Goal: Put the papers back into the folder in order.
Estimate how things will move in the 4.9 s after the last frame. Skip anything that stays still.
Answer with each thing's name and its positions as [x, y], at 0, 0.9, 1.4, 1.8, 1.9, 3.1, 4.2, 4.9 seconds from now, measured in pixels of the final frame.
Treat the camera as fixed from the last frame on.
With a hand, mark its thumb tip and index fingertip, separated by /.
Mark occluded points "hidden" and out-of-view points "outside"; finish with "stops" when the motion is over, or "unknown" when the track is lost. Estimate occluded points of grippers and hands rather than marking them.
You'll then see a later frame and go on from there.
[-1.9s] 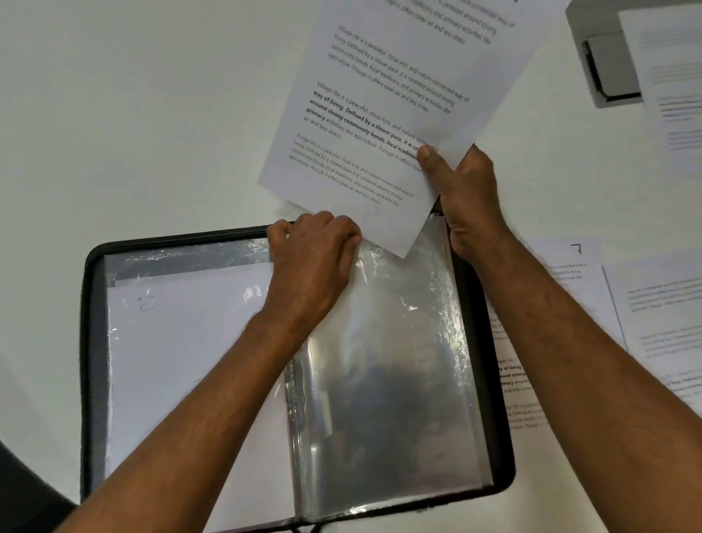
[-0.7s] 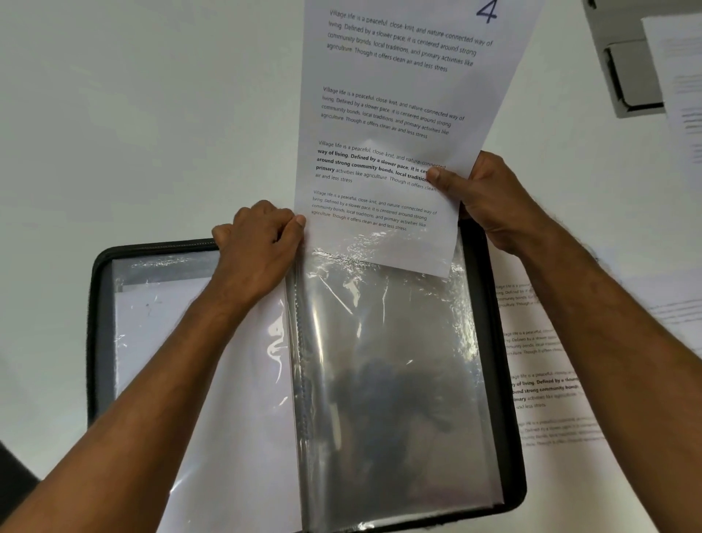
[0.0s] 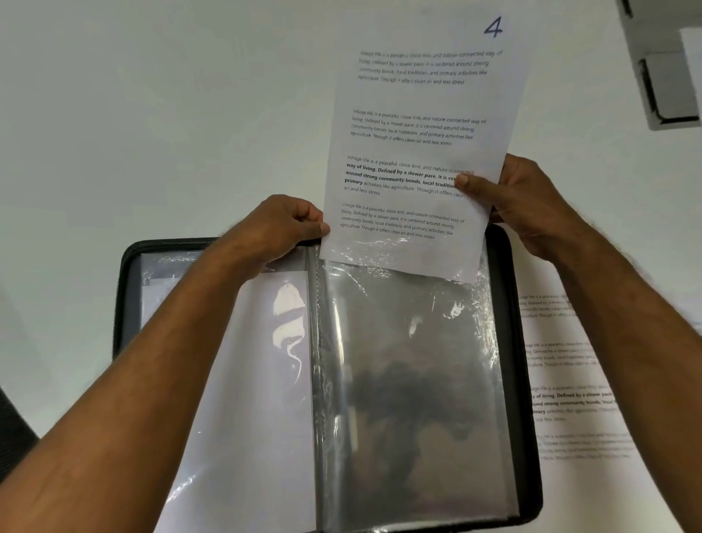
printed sheet numbered 4: [415, 145] [405, 181] [396, 207] [394, 224] [397, 232] [403, 281] [402, 313] [405, 332]
left hand: [327, 226]/[322, 234] [342, 213]/[334, 223] [338, 217]/[332, 222] [338, 197]/[328, 219] [342, 200]/[330, 222] [343, 208]/[330, 226] [337, 215]/[337, 205] [335, 219]/[342, 214]
right hand: [459, 177]/[453, 160] [445, 196]/[434, 193] [438, 181]/[433, 185] [436, 195]/[431, 198] [438, 186]/[432, 191] [434, 197]/[436, 210] [435, 217]/[428, 206] [415, 222]/[399, 213]

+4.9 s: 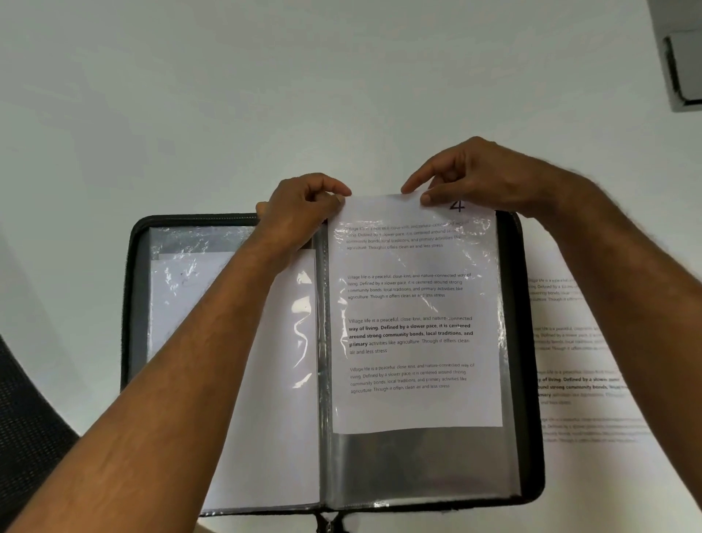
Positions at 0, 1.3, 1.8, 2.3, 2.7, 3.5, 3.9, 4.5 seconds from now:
printed sheet numbered 4: [412, 310] [416, 370] [416, 370] [389, 400] [236, 388] [243, 357] stops
clear plastic sleeve: [420, 354] [417, 356] [418, 355] [389, 383] [234, 377] [241, 344] stops
left hand: [344, 196]/[351, 192] [363, 231]/[353, 228] [350, 289]/[343, 242] [289, 268]/[291, 246] [175, 242]/[222, 241] [248, 308]/[190, 253] [364, 313]/[361, 270] [605, 241]/[595, 197]
right hand: [425, 201]/[409, 191] [417, 222]/[428, 218] [460, 293]/[468, 259] [394, 323]/[356, 332] [236, 384]/[232, 342] [315, 373]/[319, 319] [423, 341]/[441, 294] [682, 252]/outside

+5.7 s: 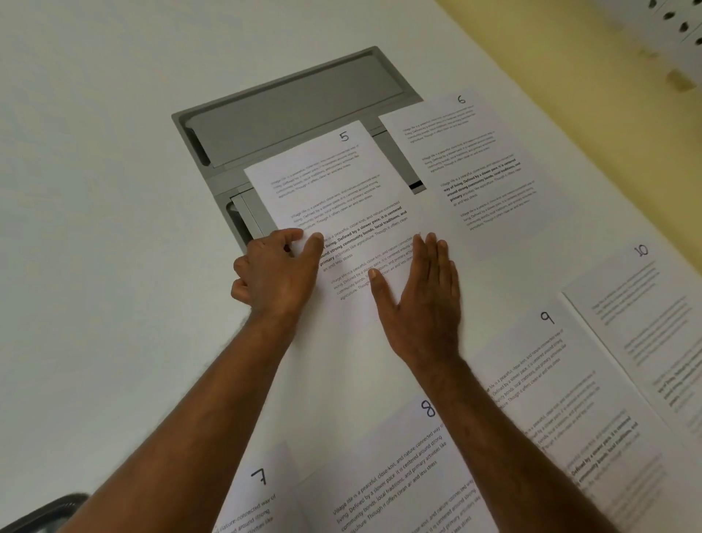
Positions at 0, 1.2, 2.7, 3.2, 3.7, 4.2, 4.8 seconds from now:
printed sheet numbered 5: [335, 225] [283, 263] [75, 524] [78, 470] [61, 427] [19, 367] outside
left hand: [313, 232]/[293, 228] [238, 296]/[233, 264] outside outside outside outside outside
right hand: [376, 272]/[427, 237] [357, 308]/[363, 279] outside outside outside/[56, 493] outside/[12, 444] outside

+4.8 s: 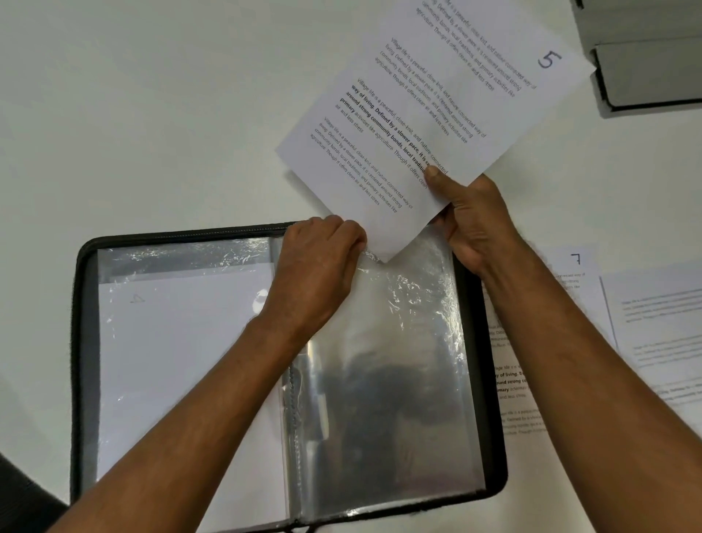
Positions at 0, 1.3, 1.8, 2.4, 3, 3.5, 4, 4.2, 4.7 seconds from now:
printed sheet numbered 5: [422, 110] [390, 140] [376, 149] [360, 183] [362, 212] [364, 245] [369, 266] [364, 276] [369, 294]
left hand: [355, 239]/[357, 243] [292, 208]/[286, 220] [295, 219]/[286, 224] [304, 187]/[294, 208] [296, 192]/[287, 213] [303, 205]/[295, 220] [304, 211]/[291, 230] [303, 202]/[291, 218] [304, 212]/[286, 231]
right hand: [424, 177]/[428, 157] [419, 183]/[413, 161] [421, 173]/[415, 155] [408, 207]/[395, 186] [405, 197]/[394, 195] [405, 188]/[396, 189] [406, 186]/[397, 191] [402, 194]/[395, 201] [409, 188]/[404, 194]

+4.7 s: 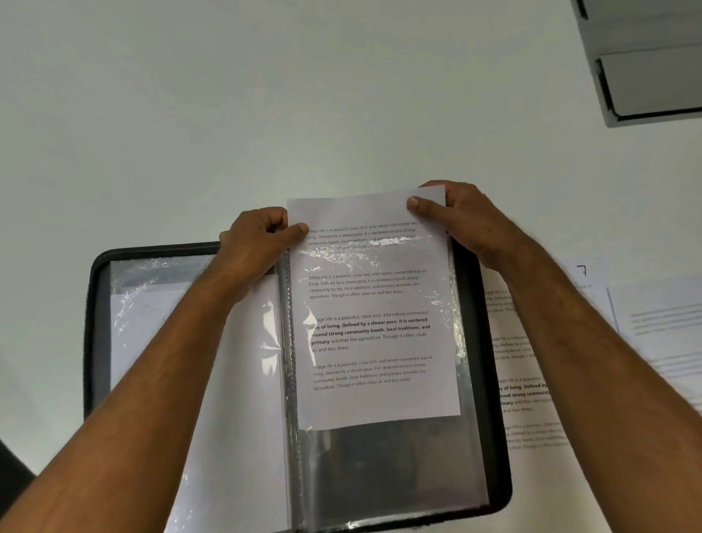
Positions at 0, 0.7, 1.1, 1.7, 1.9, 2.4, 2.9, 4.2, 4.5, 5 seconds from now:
printed sheet numbered 5: [371, 306] [373, 324] [374, 329] [374, 360] [372, 369] [371, 388] [371, 387] [191, 419] [200, 414] [219, 405]
clear plastic sleeve: [386, 380] [386, 380] [386, 380] [386, 380] [386, 380] [382, 376] [381, 376] [188, 408] [200, 402] [216, 393]
left hand: [307, 224]/[290, 243] [301, 226]/[303, 217] [301, 229]/[308, 214] [321, 233]/[311, 241] [321, 238]/[314, 240] [322, 251]/[310, 249] [318, 249]/[308, 251] [170, 277]/[223, 283] [114, 291]/[172, 288] [143, 315]/[147, 345]
right hand: [410, 201]/[406, 206] [407, 209]/[399, 188] [406, 216]/[395, 209] [404, 231]/[390, 241] [393, 242]/[389, 252] [382, 269]/[384, 261] [389, 260]/[390, 253] [227, 350]/[179, 379] [221, 413]/[199, 387] [295, 387]/[265, 368]

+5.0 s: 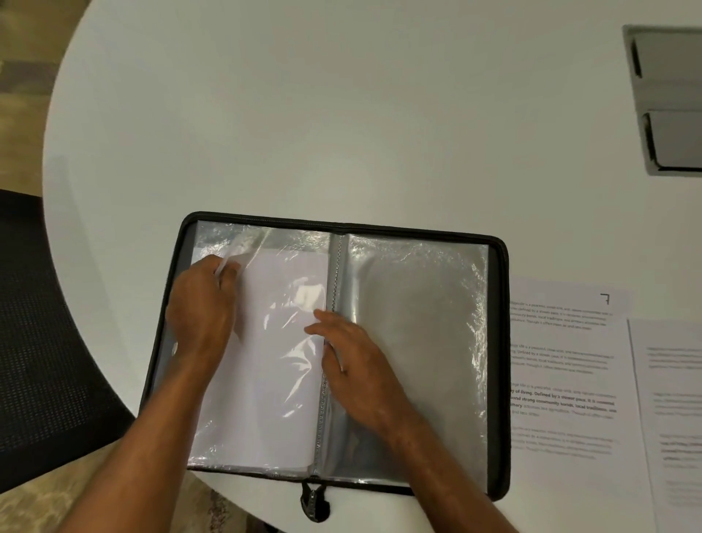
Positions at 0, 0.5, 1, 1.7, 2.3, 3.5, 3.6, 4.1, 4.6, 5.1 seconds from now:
printed sheet numbered 5: [261, 357] [262, 326] stops
clear plastic sleeve: [261, 346] [263, 315] stops
left hand: [223, 264]/[222, 289] [358, 301]/[349, 257] [616, 299]/[598, 262] outside outside outside outside outside outside outside
right hand: [333, 348]/[311, 327] [448, 332]/[436, 313] [680, 332]/[677, 308] outside outside outside outside outside outside outside

